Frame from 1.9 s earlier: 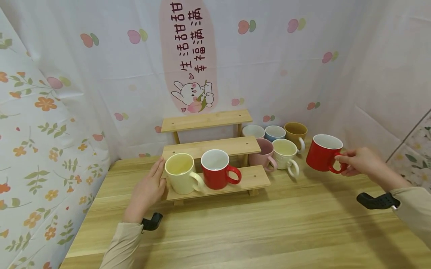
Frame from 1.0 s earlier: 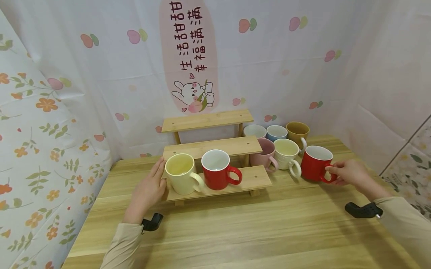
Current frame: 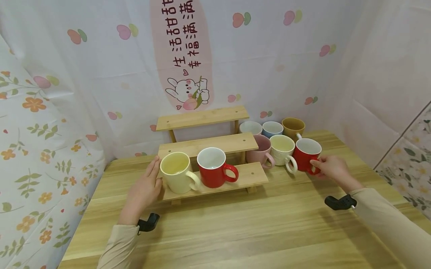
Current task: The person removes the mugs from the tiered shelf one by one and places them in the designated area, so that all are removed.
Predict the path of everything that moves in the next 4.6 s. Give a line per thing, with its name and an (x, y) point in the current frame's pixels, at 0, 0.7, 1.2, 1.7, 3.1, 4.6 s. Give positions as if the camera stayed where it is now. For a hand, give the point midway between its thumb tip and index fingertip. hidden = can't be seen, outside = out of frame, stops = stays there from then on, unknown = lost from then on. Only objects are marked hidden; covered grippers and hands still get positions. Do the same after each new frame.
red mug with white interior: (307, 155) (306, 151) (305, 149) (304, 147) stops
right hand: (316, 166) (313, 162) (316, 160) (314, 156) (317, 156) (287, 162)

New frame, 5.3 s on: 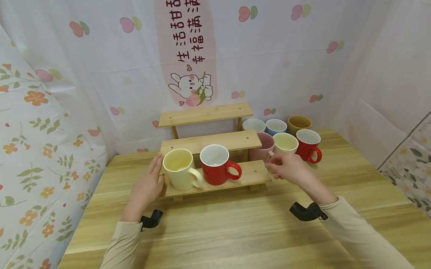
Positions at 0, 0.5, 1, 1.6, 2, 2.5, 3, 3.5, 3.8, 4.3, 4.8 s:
red mug with white interior: (215, 164) (215, 164) (215, 164) (215, 164) (215, 164) (221, 164) (233, 166) (250, 166) (262, 165) (280, 167) (292, 172)
right hand: (269, 167) (255, 170) (244, 173) (235, 174) (234, 174) (241, 173) (251, 174) (269, 175) (282, 175) (300, 179) (313, 185)

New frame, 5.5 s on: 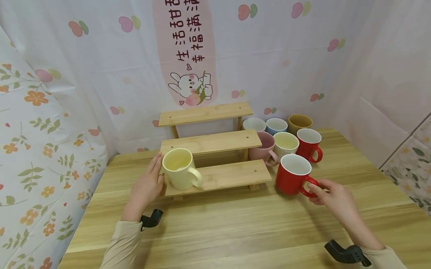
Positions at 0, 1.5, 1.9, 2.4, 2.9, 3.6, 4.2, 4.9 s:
red mug with white interior: (293, 174) (285, 168) (281, 165) stops
right hand: (311, 187) (298, 180) (293, 179) (291, 179) (293, 176) (295, 173) (278, 176) (250, 175)

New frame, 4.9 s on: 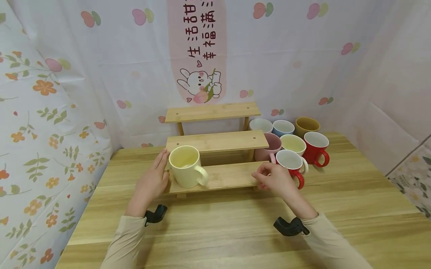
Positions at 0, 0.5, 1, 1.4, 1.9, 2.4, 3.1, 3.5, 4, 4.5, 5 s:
pale yellow mug: (186, 166) (186, 166) (186, 166) (186, 166) (185, 166) (189, 167) (208, 166) (224, 164) (246, 162) (272, 160) (300, 159)
right hand: (257, 176) (235, 177) (215, 180) (204, 182) (200, 181) (205, 180) (226, 180) (242, 179) (263, 178) (289, 177) (319, 177)

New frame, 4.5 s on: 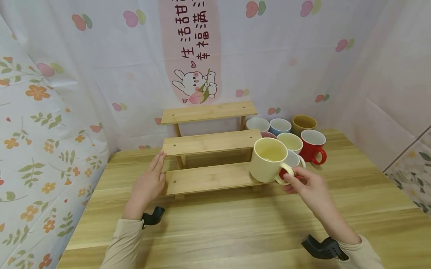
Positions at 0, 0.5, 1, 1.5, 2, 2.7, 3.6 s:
pale yellow mug: (268, 160) (296, 158) (324, 162) (332, 165) (325, 167) (317, 167) (313, 162)
right hand: (285, 176) (315, 176) (341, 181) (347, 181) (342, 181) (331, 182) (323, 177)

